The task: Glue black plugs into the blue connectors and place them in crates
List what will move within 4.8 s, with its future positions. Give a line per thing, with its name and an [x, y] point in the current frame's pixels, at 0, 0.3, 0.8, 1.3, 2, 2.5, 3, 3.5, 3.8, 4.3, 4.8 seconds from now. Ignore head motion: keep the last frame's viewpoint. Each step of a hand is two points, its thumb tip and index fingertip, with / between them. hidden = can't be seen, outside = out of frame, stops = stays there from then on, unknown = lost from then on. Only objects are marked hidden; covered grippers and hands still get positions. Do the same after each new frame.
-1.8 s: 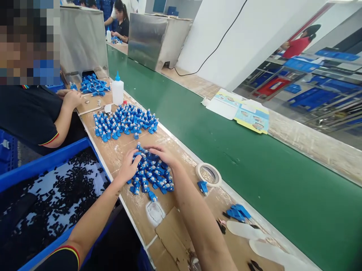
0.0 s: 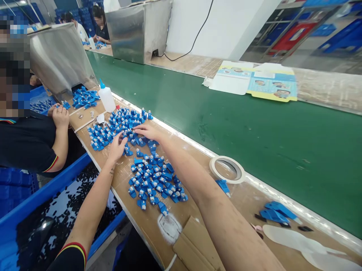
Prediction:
large pile of blue connectors: [156, 181] [156, 181] [156, 180] [154, 173] [155, 175] [156, 176] [161, 183] [158, 183] stops
left hand: [127, 138]/[124, 133] [133, 141]/[135, 140] [147, 141]/[149, 144] [159, 132]/[161, 140] [158, 132]/[161, 137] [164, 136]/[167, 139] [174, 137]/[175, 140] [124, 144]/[126, 142] [128, 145]/[128, 142] [133, 145]/[127, 133] [134, 137]/[128, 129]
right hand: [133, 132]/[133, 132] [137, 139]/[141, 141] [150, 144]/[151, 148] [167, 146]/[163, 147] [169, 149]/[165, 152] [164, 142]/[161, 139] [172, 149]/[172, 154] [165, 126]/[165, 131] [147, 110]/[148, 112] [138, 118]/[139, 121] [129, 119]/[129, 121]

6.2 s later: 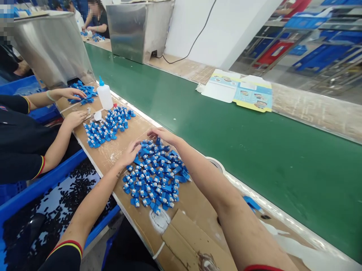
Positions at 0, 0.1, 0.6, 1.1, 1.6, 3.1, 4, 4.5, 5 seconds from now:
left hand: [141, 145]/[143, 141] [142, 144]/[145, 140] [149, 142]/[150, 139] [150, 142]/[152, 140] [154, 143]/[156, 140] [141, 147]/[142, 141] [93, 134]/[92, 134] [94, 132]/[94, 133] [106, 137]/[108, 138]
right hand: [148, 129]/[147, 137] [151, 129]/[150, 138] [159, 138]/[159, 141] [162, 141]/[161, 142] [162, 143]/[160, 145] [164, 143]/[165, 148] [116, 121]/[117, 121] [109, 124]/[113, 128] [109, 136]/[115, 140]

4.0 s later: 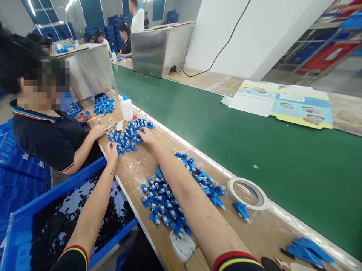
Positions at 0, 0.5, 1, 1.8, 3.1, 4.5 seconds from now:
large pile of blue connectors: [178, 194] [178, 194] [178, 194] [169, 195] [161, 189] [161, 189]
small pile of blue connectors: [130, 135] [129, 139] [131, 134] [131, 134] [134, 132] [137, 148]
left hand: [115, 143]/[114, 144] [116, 142]/[115, 142] [127, 147]/[128, 148] [138, 163]/[139, 160] [117, 135]/[115, 134] [129, 140]/[131, 138]
right hand: [136, 132]/[138, 132] [131, 135]/[133, 138] [130, 147]/[135, 151] unknown

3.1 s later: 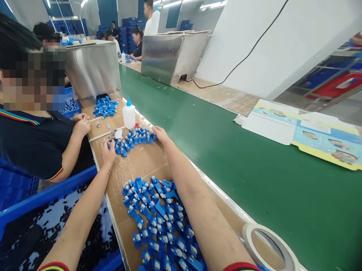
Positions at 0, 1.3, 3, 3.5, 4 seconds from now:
small pile of blue connectors: [134, 140] [134, 160] hidden hidden hidden
blue connector with white tip: hidden hidden hidden [126, 144] [135, 145]
left hand: [113, 142]/[112, 140] [126, 150]/[129, 148] [119, 141]/[122, 137] [117, 140]/[121, 140] [115, 139]/[120, 141]

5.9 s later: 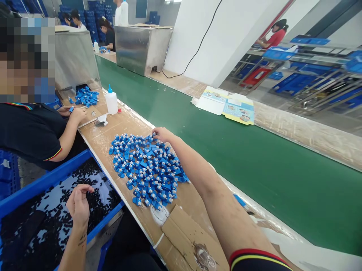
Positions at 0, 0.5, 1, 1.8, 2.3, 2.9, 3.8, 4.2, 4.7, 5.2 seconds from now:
blue connector with white tip: [154, 135] [163, 123] [198, 240] outside outside outside [197, 230] [203, 233] outside outside
blue connector with white tip: hidden [163, 128] [194, 251] outside outside outside [188, 231] [188, 227] outside outside
small black plug: hidden hidden hidden hidden hidden hidden [258, 249] outside outside outside
right hand: [153, 137]/[152, 134] [163, 126]/[162, 120] [198, 253]/[198, 234] outside outside outside [266, 252]/[257, 243] outside outside outside

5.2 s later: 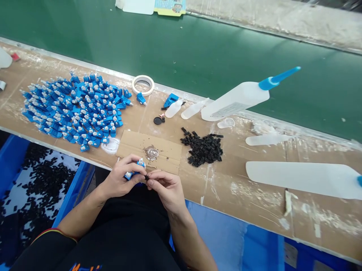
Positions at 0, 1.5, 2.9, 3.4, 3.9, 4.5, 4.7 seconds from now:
blue connector with white tip: [141, 165] [141, 165] hidden [161, 185] [145, 185] [127, 194] [132, 203]
blue connector with white tip: [129, 175] [126, 166] hidden [129, 177] [128, 182] [116, 189] [128, 195]
small black plug: [147, 178] [165, 155] hidden hidden hidden hidden hidden
left hand: [143, 176]/[147, 174] [141, 169]/[136, 156] [139, 174]/[144, 167] [145, 185]/[149, 168] [143, 186]/[147, 177] [126, 185]/[125, 189] [136, 190]/[132, 198]
right hand: [149, 179]/[150, 176] [164, 159]/[165, 157] unknown

